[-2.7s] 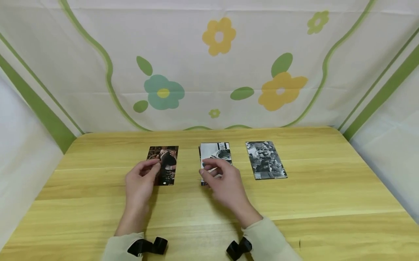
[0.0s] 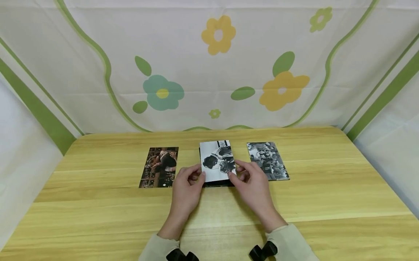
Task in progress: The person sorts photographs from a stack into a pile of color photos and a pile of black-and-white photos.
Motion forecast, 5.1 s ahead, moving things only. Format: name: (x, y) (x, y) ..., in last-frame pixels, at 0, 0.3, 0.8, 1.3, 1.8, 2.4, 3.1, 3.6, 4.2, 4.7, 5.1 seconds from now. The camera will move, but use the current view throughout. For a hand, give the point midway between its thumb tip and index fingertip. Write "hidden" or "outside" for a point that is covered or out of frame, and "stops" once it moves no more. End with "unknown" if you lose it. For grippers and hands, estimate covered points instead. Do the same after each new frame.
black-and-white photo of two people: (218, 160) (218, 156) (223, 156) (263, 153) (268, 162) stops
left hand: (203, 171) (201, 167) (209, 167) (251, 163) (257, 170) (256, 168) (199, 173) (192, 177) (204, 177) stops
right hand: (232, 169) (232, 164) (240, 163) (282, 156) (285, 165) (287, 163) (243, 166) (238, 170) (233, 175) stops

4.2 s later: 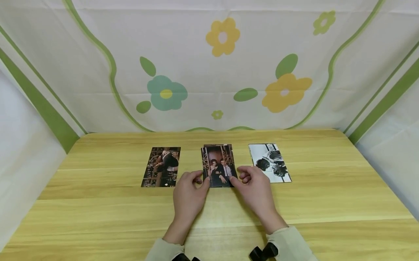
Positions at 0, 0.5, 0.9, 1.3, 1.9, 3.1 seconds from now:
reddish color photo of a seated pair: (219, 167) (219, 167) (219, 166) (219, 166) (218, 164) (216, 159)
left hand: (205, 177) (206, 179) (206, 178) (206, 178) (204, 177) (200, 170)

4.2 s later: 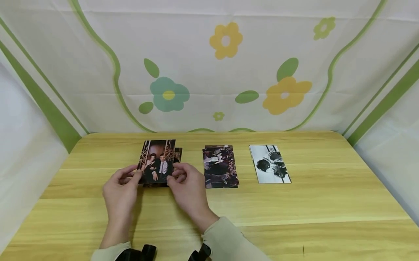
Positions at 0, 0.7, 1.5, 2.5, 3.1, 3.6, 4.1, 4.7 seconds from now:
reddish color photo of a seated pair: (156, 161) (164, 167) stops
left hand: (137, 170) (145, 174) (149, 171) (200, 176) (204, 180) (207, 179) stops
right hand: (169, 172) (172, 180) (187, 176) (239, 169) (237, 174) (234, 175) stops

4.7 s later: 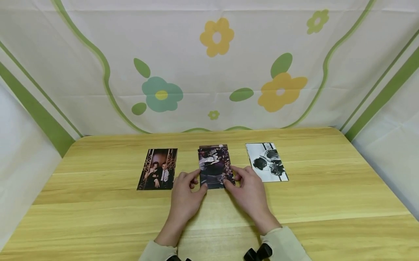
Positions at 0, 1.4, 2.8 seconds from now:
purple-toned color photo with flowers: (215, 167) (216, 165) (213, 159)
left hand: (203, 179) (203, 176) (196, 169)
right hand: (227, 175) (228, 175) (229, 167)

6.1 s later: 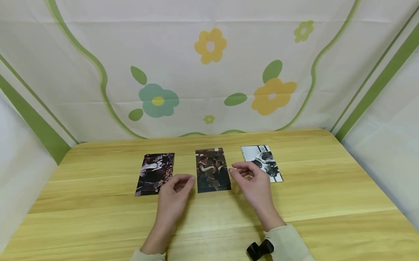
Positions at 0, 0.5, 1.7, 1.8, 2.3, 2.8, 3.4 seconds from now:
dark color photo of two people facing each other: (212, 168) (212, 168) (212, 168) (213, 167) (212, 166) (211, 160) (210, 158)
left hand: (193, 180) (194, 181) (200, 180) (200, 180) (199, 181) (196, 172) (193, 169)
right hand: (232, 170) (230, 172) (224, 177) (224, 177) (225, 174) (226, 168) (224, 167)

